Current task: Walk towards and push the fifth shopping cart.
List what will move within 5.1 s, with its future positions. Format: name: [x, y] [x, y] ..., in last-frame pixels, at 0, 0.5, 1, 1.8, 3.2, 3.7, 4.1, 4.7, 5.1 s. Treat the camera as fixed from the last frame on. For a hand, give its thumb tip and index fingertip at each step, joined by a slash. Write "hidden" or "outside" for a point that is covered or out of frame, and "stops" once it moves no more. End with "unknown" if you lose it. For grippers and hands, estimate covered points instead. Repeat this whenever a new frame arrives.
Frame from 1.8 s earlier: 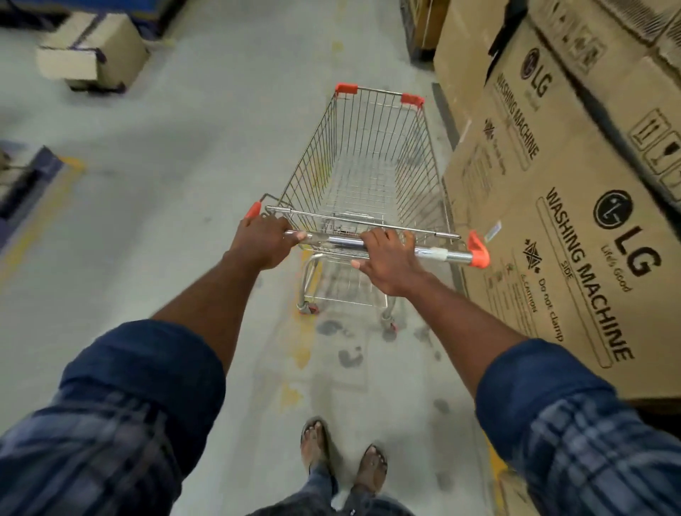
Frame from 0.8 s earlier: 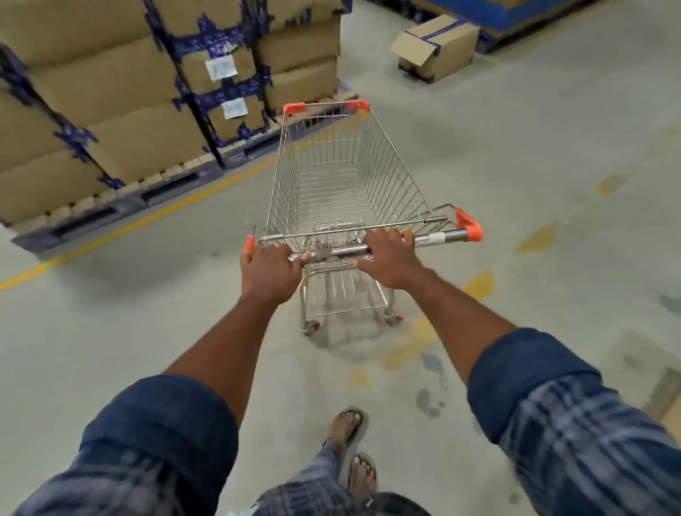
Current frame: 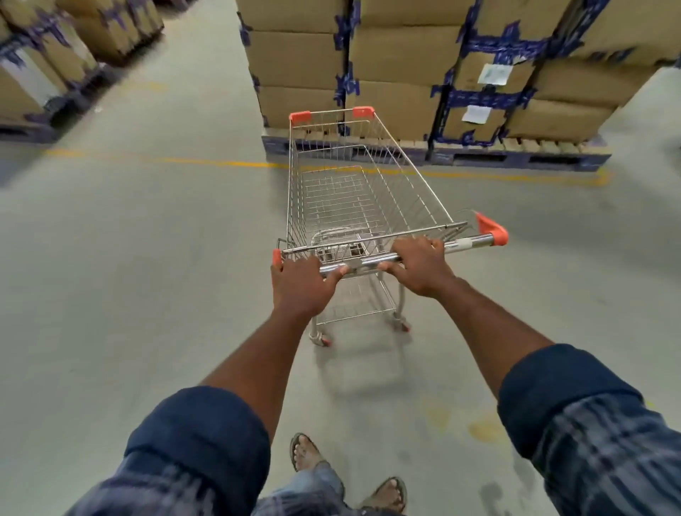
wire shopping cart with two red front corners: [346, 200] [202, 170] [95, 148] outside outside outside outside outside outside
left hand: [344, 265]/[315, 279] [208, 222]/[191, 242] [124, 191]/[116, 217] outside outside outside outside outside outside
right hand: [381, 261]/[398, 260] [249, 218]/[263, 215] [156, 178]/[174, 175] [30, 149]/[45, 145] outside outside outside outside outside

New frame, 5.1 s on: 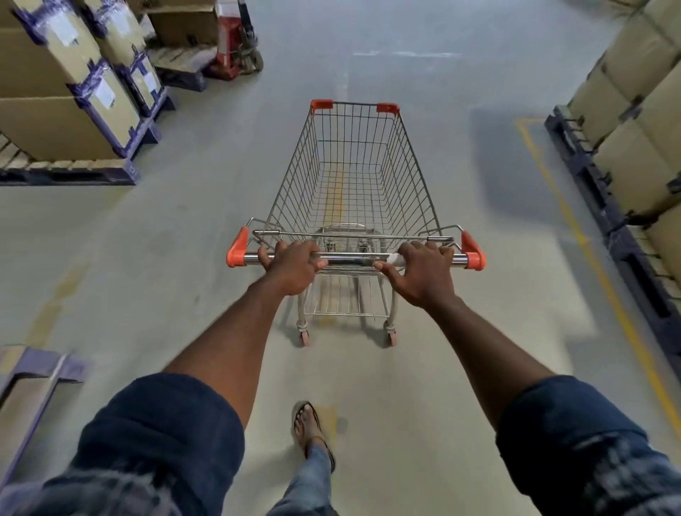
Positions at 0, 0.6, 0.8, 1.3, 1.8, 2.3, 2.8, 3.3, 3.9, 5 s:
wire shopping cart with two red front corners: [349, 195] [323, 80] [326, 51] [327, 3] outside outside outside outside outside outside
left hand: [322, 258]/[321, 256] [300, 123]/[297, 127] [309, 90]/[306, 94] [310, 36]/[308, 41] outside/[313, 2] outside outside outside outside outside
right hand: [380, 261]/[400, 263] [339, 123]/[356, 131] [343, 89]/[359, 97] [338, 34]/[351, 43] outside/[347, 6] outside outside outside outside outside

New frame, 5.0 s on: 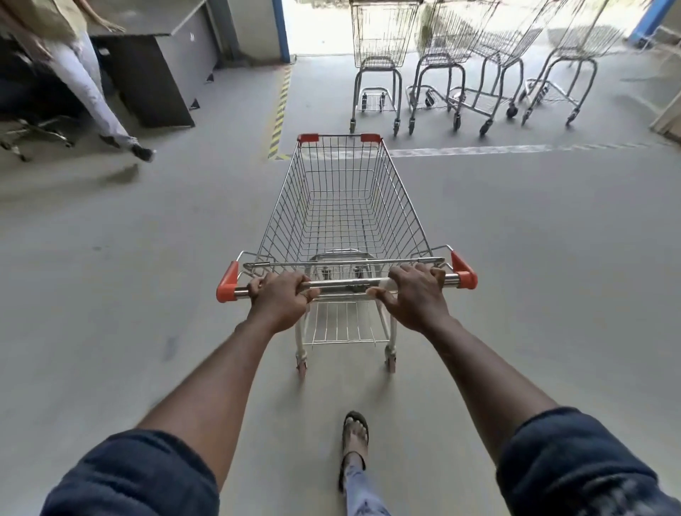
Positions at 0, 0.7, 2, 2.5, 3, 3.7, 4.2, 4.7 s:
wire shopping cart with two red front corners: [343, 221] [305, 92] [301, 19] [297, 4] outside outside stops
left hand: [315, 285]/[308, 285] [296, 131]/[292, 136] [292, 44]/[289, 48] [288, 27]/[286, 31] [293, 13]/[290, 17] outside/[299, 5] stops
right hand: [373, 289]/[391, 287] [332, 129]/[343, 132] [313, 41]/[323, 46] [307, 23]/[316, 29] [312, 11]/[319, 15] outside/[324, 5] stops

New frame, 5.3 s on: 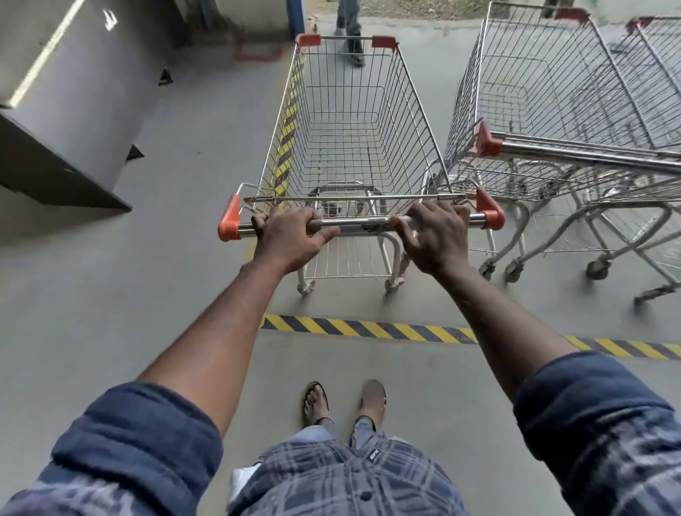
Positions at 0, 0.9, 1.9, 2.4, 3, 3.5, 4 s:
wire shopping cart with two red front corners: [346, 147] [337, 155] [343, 167] stops
wire shopping cart with red right front corner: [543, 106] [543, 106] [543, 106] [543, 106] [543, 106] [568, 103] [567, 95]
left hand: [337, 226]/[318, 228] [306, 241]/[289, 237] [313, 262]/[295, 261] [314, 263]/[295, 261] [433, 265]/[426, 242] [514, 191]/[506, 166] [505, 176]/[508, 135]
right hand: [396, 216]/[413, 225] [368, 235]/[391, 246] [377, 257]/[398, 267] [381, 259]/[397, 260] [528, 235]/[536, 232] [573, 184]/[603, 166] [557, 200]/[591, 168]

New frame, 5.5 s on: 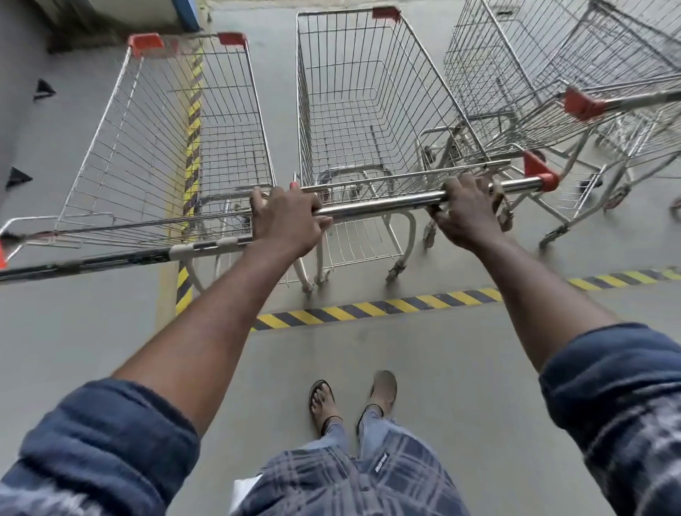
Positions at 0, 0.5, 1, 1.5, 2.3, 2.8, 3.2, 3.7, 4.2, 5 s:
wire shopping cart with two red front corners: [181, 165] [181, 165] [181, 165] [185, 161] [190, 153] [197, 147] stops
wire shopping cart with red right front corner: [367, 128] [371, 135] [378, 140] [379, 141] [372, 134] [365, 134] [364, 134] [364, 133] [367, 131] [370, 134]
left hand: [329, 212]/[320, 205] [321, 231]/[321, 218] [323, 240]/[320, 232] [328, 240]/[320, 226] [237, 217]/[244, 236] [230, 211]/[239, 228] [229, 212]/[236, 231] [229, 213]/[235, 227] [230, 213]/[235, 224] [319, 231]/[296, 201]
right hand: [429, 205]/[442, 196] [432, 216]/[446, 206] [434, 220]/[446, 211] [431, 225]/[448, 215] [351, 234]/[373, 226] [343, 232]/[364, 225] [343, 232]/[364, 225] [344, 230]/[364, 223] [347, 227]/[365, 219] [414, 212]/[434, 206]

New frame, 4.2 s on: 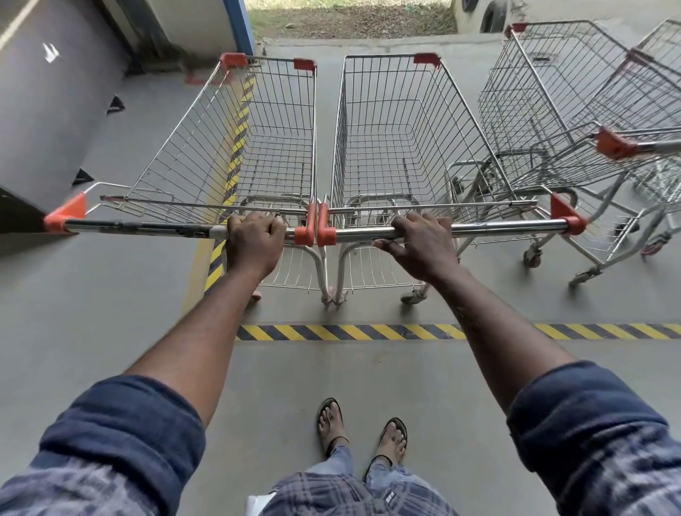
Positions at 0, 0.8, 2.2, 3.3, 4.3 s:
wire shopping cart with two red front corners: [245, 160] [245, 159] [225, 166] stops
wire shopping cart with red left front corner: [564, 112] [564, 112] [564, 112] [550, 119] [486, 133]
left hand: [273, 217]/[275, 229] [352, 241]/[333, 212] [520, 251]/[507, 213] [676, 151]/[649, 139] [638, 164]/[607, 165]
right hand: [377, 240]/[394, 235] [442, 232]/[462, 229] [570, 252]/[574, 226] outside outside

